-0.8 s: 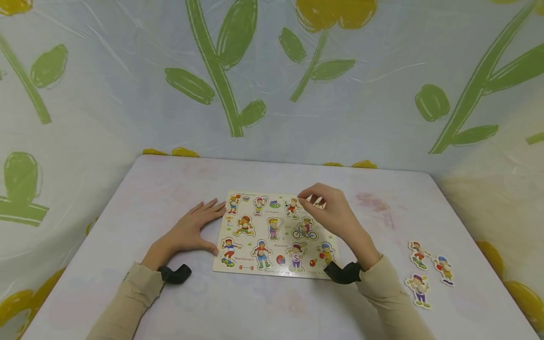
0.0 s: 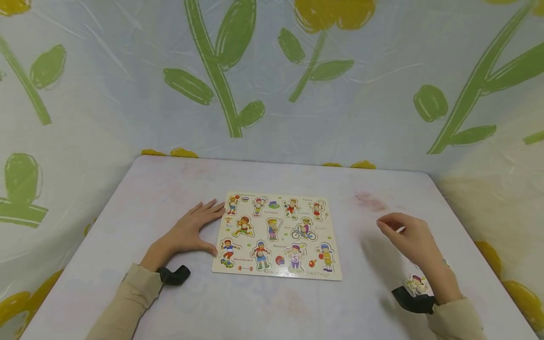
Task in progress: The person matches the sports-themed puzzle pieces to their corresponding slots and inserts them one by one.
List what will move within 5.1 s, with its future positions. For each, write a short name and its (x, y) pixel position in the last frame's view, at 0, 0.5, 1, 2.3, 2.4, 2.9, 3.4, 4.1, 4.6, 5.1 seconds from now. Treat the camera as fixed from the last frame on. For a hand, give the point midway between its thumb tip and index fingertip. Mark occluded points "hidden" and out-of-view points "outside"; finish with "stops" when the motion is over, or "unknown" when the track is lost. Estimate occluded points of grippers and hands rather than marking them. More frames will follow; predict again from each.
skateboarder puzzle piece: (416, 255) (416, 255) (417, 255) (401, 247) (398, 245) (379, 233) (355, 222) (317, 212) (291, 211) (264, 215)
right hand: (387, 224) (421, 236) (425, 249) (408, 243) (404, 241) (386, 229) (361, 217) (323, 208) (298, 207) (271, 210)

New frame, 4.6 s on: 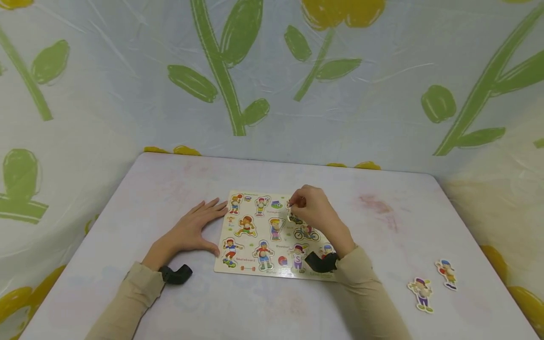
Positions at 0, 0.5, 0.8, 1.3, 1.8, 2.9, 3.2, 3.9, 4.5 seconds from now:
skateboarder puzzle piece: (294, 212) (267, 215) (249, 223) (235, 239) (230, 251) stops
right hand: (301, 207) (274, 210) (258, 216) (244, 233) (239, 244) (237, 249) (237, 248) (270, 243) (322, 247)

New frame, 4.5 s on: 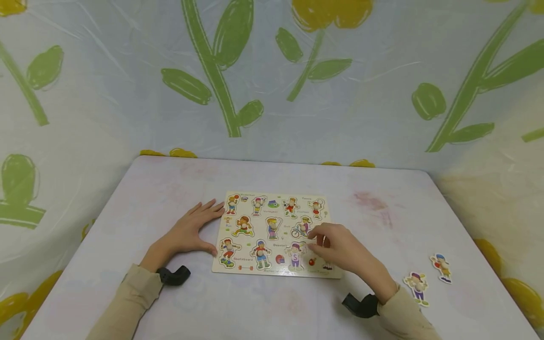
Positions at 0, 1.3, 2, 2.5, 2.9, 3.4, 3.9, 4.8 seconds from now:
purple-capped baseball player puzzle piece: (416, 288) (416, 288) (416, 289) (415, 288) (410, 281) (394, 265) (373, 253) (342, 241)
right hand: (318, 244) (422, 272) (423, 286) (422, 285) (417, 278) (402, 265) (382, 253) (350, 241)

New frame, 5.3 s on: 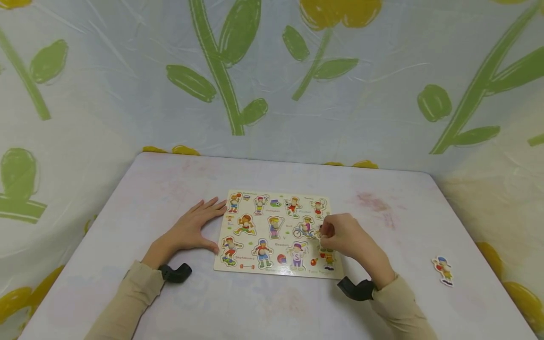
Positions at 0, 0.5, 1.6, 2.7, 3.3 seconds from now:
purple-capped baseball player puzzle piece: (324, 239) (307, 243) (297, 255) stops
right hand: (333, 240) (318, 247) (307, 256) (349, 238) (395, 234)

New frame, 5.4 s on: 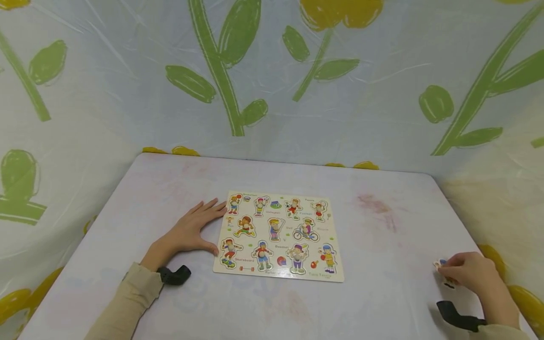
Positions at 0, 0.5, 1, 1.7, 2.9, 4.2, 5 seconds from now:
blue-capped table tennis player puzzle piece: hidden hidden hidden (392, 247) (329, 255) (329, 259) (328, 260)

